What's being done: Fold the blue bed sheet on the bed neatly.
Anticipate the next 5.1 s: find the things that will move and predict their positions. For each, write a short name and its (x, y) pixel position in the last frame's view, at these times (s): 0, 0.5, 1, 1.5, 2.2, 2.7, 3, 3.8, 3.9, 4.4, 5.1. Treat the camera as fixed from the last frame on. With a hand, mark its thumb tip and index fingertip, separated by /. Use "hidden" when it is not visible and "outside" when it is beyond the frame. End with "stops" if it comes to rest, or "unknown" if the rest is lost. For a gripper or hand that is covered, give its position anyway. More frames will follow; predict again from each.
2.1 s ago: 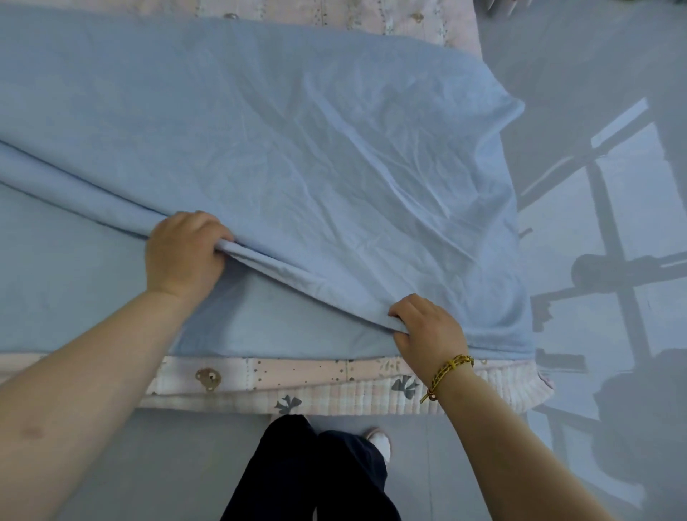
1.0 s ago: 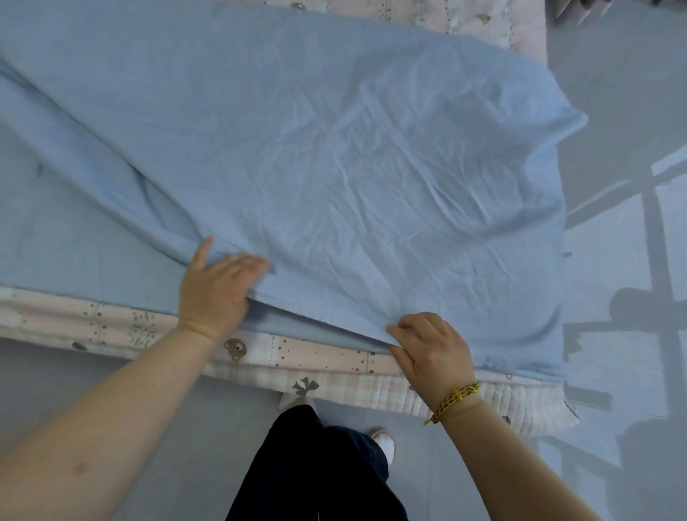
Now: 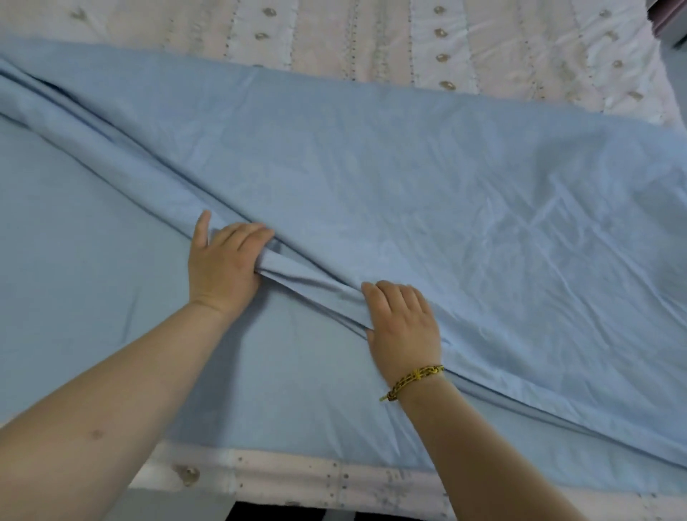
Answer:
light blue bed sheet: (311, 258) (279, 233) (257, 250) (317, 264) (144, 237) (21, 213) outside (47, 220) (31, 215) (49, 210) outside
left hand: (248, 254)/(256, 240) (118, 260)/(156, 217) (204, 383)/(225, 329) (250, 413)/(269, 375) (73, 283)/(97, 259) outside outside outside outside outside/(9, 140) outside
right hand: (375, 338)/(366, 292) (361, 342)/(336, 297) (316, 409)/(299, 361) (462, 456)/(439, 396) (149, 318)/(145, 278) (48, 272)/(45, 244) (42, 266)/(34, 237) (98, 212)/(122, 205) (59, 213)/(84, 211) (10, 207)/(47, 163) outside

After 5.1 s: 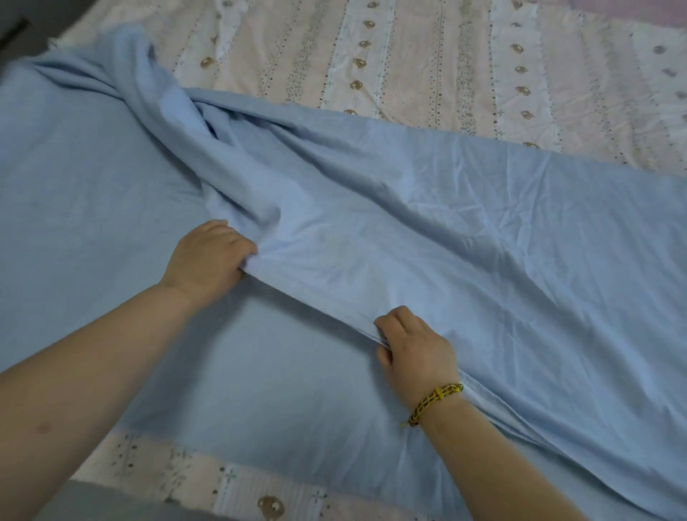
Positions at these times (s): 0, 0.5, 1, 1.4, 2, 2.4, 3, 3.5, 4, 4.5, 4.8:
light blue bed sheet: (381, 295) (402, 312) (414, 332) (314, 325) (172, 256) (72, 229) (87, 243) outside outside outside outside
left hand: (232, 271)/(238, 270) (132, 437)/(153, 418) (262, 462)/(276, 448) (152, 376)/(183, 363) (86, 167)/(104, 167) outside outside outside outside outside outside
right hand: (382, 342)/(375, 342) outside/(388, 500) outside (216, 421)/(224, 385) (152, 279)/(142, 291) (106, 262)/(110, 268) (10, 340)/(32, 334) outside outside outside outside

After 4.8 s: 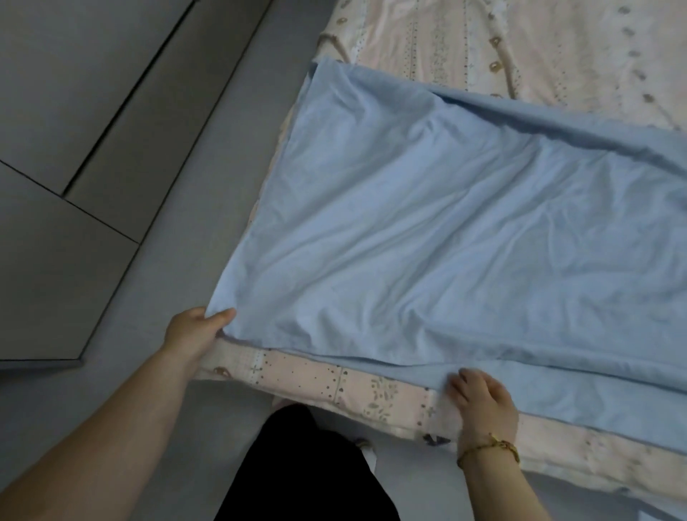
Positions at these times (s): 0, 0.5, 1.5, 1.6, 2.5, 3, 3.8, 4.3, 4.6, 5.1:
light blue bed sheet: (483, 242) (529, 258) (677, 293) outside outside (650, 295) (476, 222) (507, 222) (494, 217) (486, 133)
left hand: (235, 310)/(231, 314) (230, 302)/(221, 298) (587, 474)/(571, 408) (600, 469)/(600, 417) (678, 480)/(670, 442) (525, 376)/(500, 339) (287, 257)/(297, 245) (329, 104)/(342, 85) (347, 82)/(351, 79) (322, 31)/(341, 33)
right hand: (466, 368)/(459, 368) (502, 344)/(496, 362) outside outside outside (598, 397)/(586, 395) (310, 311)/(335, 305) (317, 295)/(312, 365) (265, 315)/(261, 348) (229, 305)/(239, 323)

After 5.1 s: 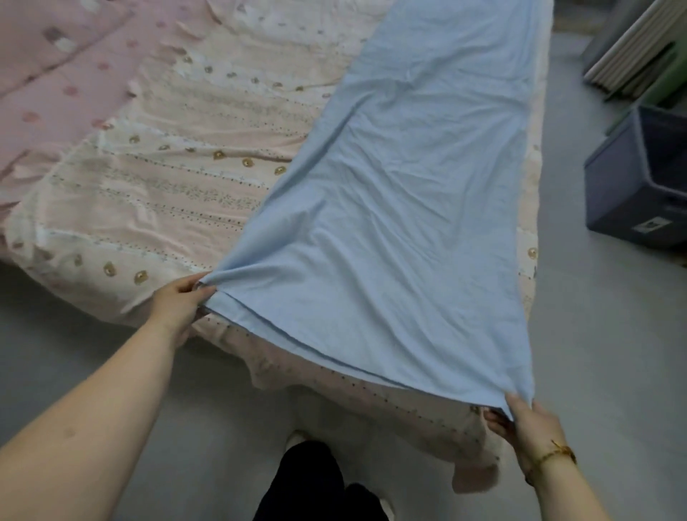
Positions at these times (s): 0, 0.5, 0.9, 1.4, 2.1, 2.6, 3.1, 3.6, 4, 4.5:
light blue bed sheet: (424, 183) (417, 165) (402, 151) (433, 62) (439, 129) (432, 147) (438, 165) (469, 141) (444, 100) (440, 145)
left hand: (215, 289)/(211, 273) (188, 312)/(197, 308) (204, 297)/(203, 288) (101, 5)/(144, 16) (165, 273)/(169, 252) (188, 254)/(212, 236) (207, 315)/(203, 314) (208, 280)/(230, 252) (286, 143)/(289, 137) (346, 182)/(332, 163)
right hand: (505, 396)/(503, 395) (526, 412)/(522, 405) (523, 400)/(520, 404) outside (609, 422)/(595, 407) (569, 384)/(561, 378) (587, 453)/(573, 447) (621, 377)/(611, 375) (602, 230)/(600, 228) (490, 211)/(513, 200)

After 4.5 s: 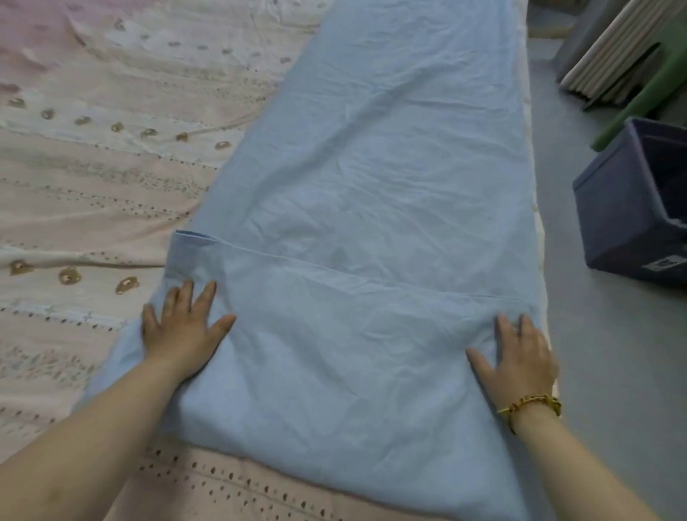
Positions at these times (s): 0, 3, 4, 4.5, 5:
light blue bed sheet: (376, 236) (383, 158) (318, 215) (383, 195) (412, 202)
left hand: (230, 308)/(209, 275) (245, 410)/(226, 403) (229, 355)/(172, 386) (394, 379)/(356, 423) (428, 374)/(394, 422)
right hand: (465, 340)/(497, 312) (426, 240)/(414, 235) (264, 242)/(279, 255) (418, 260)/(436, 255) (481, 268)/(509, 251)

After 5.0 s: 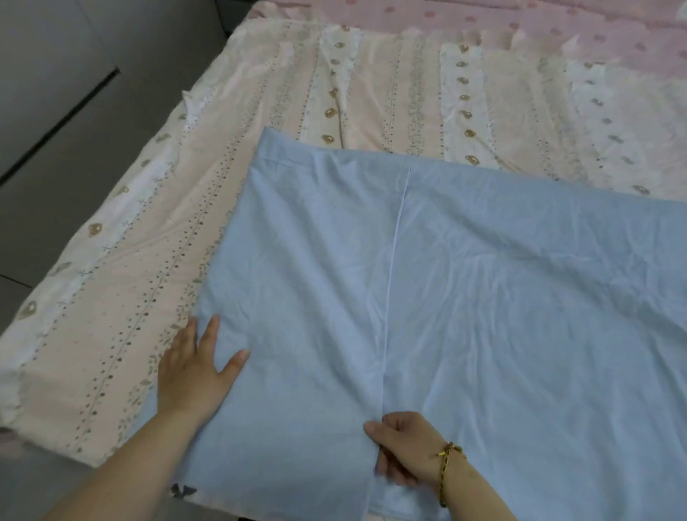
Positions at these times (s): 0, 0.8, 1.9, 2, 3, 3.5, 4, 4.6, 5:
light blue bed sheet: (451, 344) (417, 289) (413, 292) (414, 289) (389, 278) (385, 273) (547, 327) (597, 353) (594, 345)
left hand: (244, 341)/(210, 306) (269, 223)/(248, 195) (304, 171)/(296, 145) (291, 182)/(275, 155) (226, 305)/(210, 326) (221, 293)/(210, 258) (537, 365)/(531, 340) (563, 363)/(530, 328) (553, 342)/(512, 325)
right hand: (360, 420)/(378, 453) (412, 204)/(403, 203) (410, 175)/(417, 181) (398, 194)/(398, 208) (240, 194)/(272, 174) (276, 178)/(269, 146) (534, 170)/(527, 128) (612, 245)/(627, 241) (616, 239)/(604, 230)

